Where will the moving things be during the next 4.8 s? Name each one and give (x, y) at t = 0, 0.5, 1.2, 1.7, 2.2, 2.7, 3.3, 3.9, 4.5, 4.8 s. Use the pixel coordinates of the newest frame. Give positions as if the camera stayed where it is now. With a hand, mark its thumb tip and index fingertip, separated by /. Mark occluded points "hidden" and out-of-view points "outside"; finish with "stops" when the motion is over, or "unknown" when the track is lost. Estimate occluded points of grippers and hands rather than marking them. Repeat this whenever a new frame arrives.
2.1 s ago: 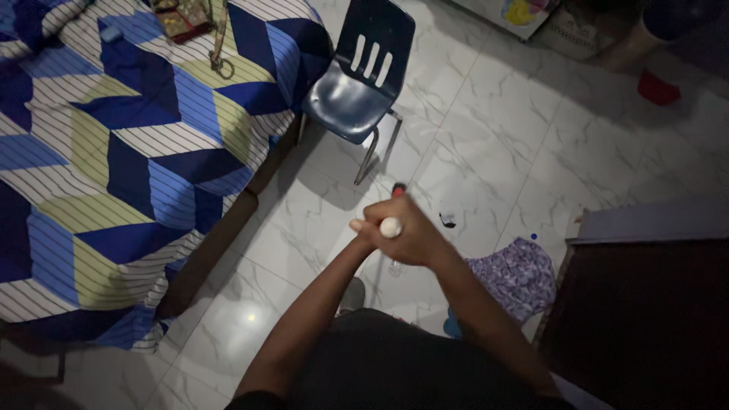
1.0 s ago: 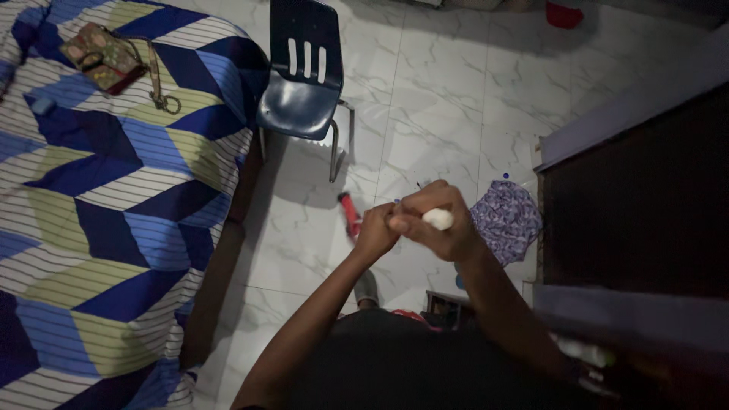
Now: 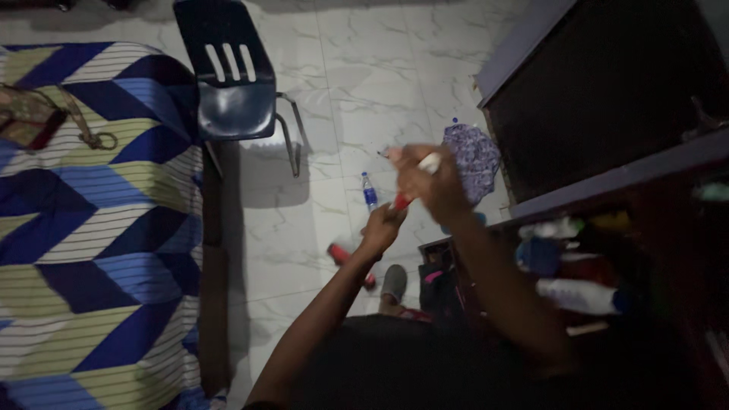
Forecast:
red broom with long handle: (378, 231) (377, 208) (362, 223) (391, 233) (379, 219) (424, 241) (417, 263) (418, 271) (433, 279) (431, 282)
small plastic bottle with blue label: (370, 194) (361, 170) (384, 5) stops
left hand: (406, 211)/(399, 210) (394, 202)/(391, 205) (392, 216)/(385, 214) (425, 232)/(414, 229) (422, 216)/(412, 218) (476, 245)/(474, 240) (491, 283)/(499, 279) (484, 283)/(493, 272) (494, 299)/(510, 292) (492, 304)/(497, 286)
right hand: (397, 161)/(402, 174) (359, 244)/(377, 245) (377, 232)/(379, 232) (453, 235)/(453, 246) (419, 227)/(424, 230) (587, 238)/(571, 252) (514, 280)/(507, 276) (528, 271)/(515, 269) (525, 289)/(518, 284) (497, 301)/(508, 297)

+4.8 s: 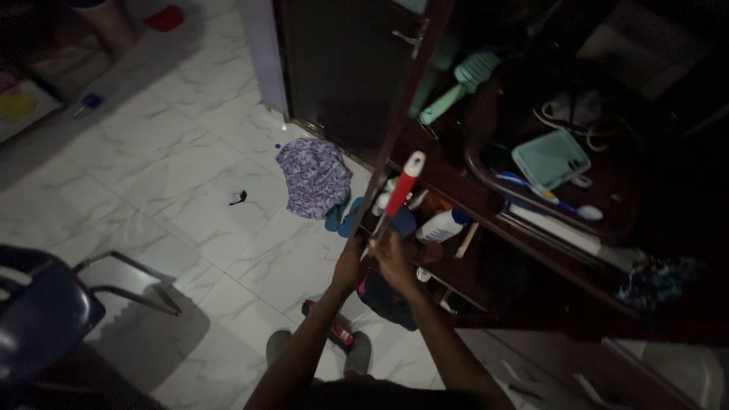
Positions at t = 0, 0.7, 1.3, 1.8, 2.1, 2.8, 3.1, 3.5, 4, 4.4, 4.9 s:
red broom with long handle: (364, 253) (413, 255) stops
dark blue plastic chair: (40, 310) (40, 310) (40, 310) (40, 310) (40, 310) (40, 310) outside outside (32, 309) (124, 326) (93, 326)
left hand: (374, 249)/(364, 233) (364, 256)/(350, 241) (200, 298)/(182, 287) (96, 347)/(76, 347) (71, 343)/(50, 346) (27, 310)/(6, 309) (16, 295)/outside (19, 297)/outside (81, 311)/(71, 314) (153, 320)/(157, 317) (147, 314)/(151, 307)
right hand: (373, 244)/(380, 230) (374, 250)/(396, 218) (230, 283)/(225, 261) (134, 317)/(136, 311) (117, 310)/(120, 305) (68, 270)/(60, 263) (52, 262)/(28, 244) (60, 266)/(40, 251) (107, 273)/(95, 268) (190, 283)/(179, 283) (200, 318)/(194, 312)

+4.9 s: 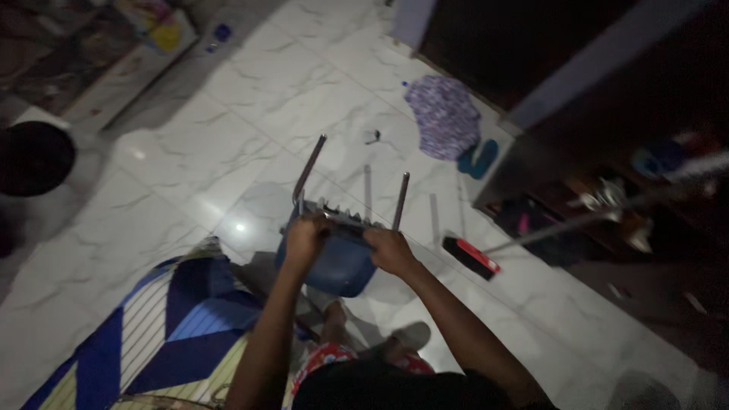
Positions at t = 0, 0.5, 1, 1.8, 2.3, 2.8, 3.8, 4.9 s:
dark blue plastic chair: (336, 241) (389, 299) outside outside outside outside outside outside
left hand: (328, 237)/(332, 231) (390, 279)/(395, 269) outside outside outside outside outside outside
right hand: (376, 250)/(373, 244) (427, 308)/(432, 305) outside outside outside outside outside outside

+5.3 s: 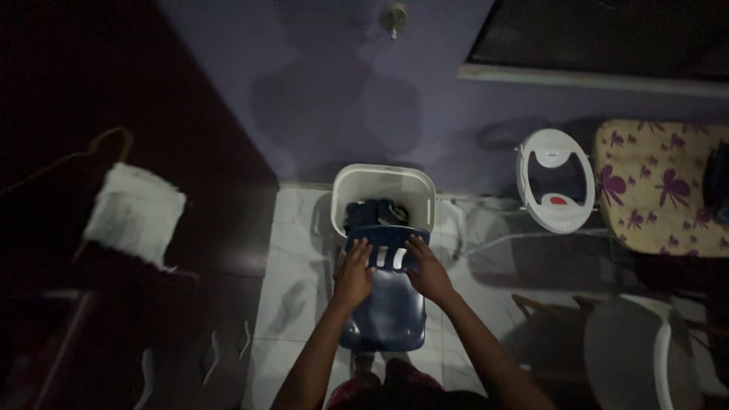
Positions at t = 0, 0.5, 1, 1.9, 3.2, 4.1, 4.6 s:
red broom with long handle: (19, 404) (19, 404) (19, 404) (19, 404) outside outside (169, 334)
left hand: (371, 267)/(368, 244) (369, 274)/(365, 244) (297, 261)/(272, 242) (10, 136)/outside outside outside (127, 357)/(138, 347)
right hand: (405, 270)/(407, 241) (401, 282)/(400, 250) (338, 242)/(323, 221) (33, 113)/outside outside outside outside

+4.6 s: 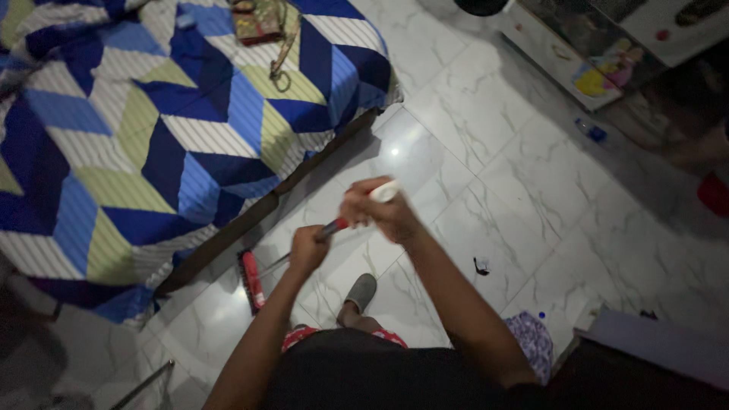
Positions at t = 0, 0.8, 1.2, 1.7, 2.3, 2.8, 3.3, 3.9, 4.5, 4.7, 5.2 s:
red broom with long handle: (301, 248) (366, 168) (298, 147) (349, 103) (342, 92) (385, 86) (356, 113) (402, 91) (416, 56) (424, 21) outside
left hand: (328, 232)/(323, 239) (374, 175)/(378, 173) (328, 139)/(321, 149) (376, 113)/(378, 117) (365, 101)/(364, 104) (401, 117)/(396, 115) (377, 129)/(375, 132) (422, 115)/(427, 112) (440, 69)/(437, 70) (444, 28)/(438, 37) outside
right hand: (350, 197)/(359, 215) (316, 164)/(336, 173) (315, 73)/(325, 100) (345, 51)/(356, 70) (351, 24)/(366, 48) (359, 31)/(370, 56) (379, 63)/(383, 87) (472, 39)/(471, 66) outside outside outside

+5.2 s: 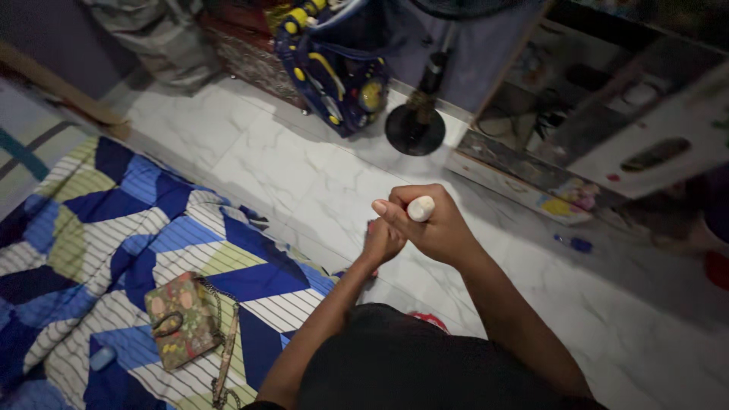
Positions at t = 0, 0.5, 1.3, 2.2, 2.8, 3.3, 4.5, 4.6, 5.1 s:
red broom with long handle: (387, 231) (324, 148) outside outside outside outside outside outside outside
left hand: (407, 223)/(407, 216) (345, 143)/(329, 128) (207, 11)/(204, 4) outside outside outside outside outside outside
right hand: (377, 207)/(399, 229) (308, 115)/(304, 99) outside outside outside outside outside outside outside

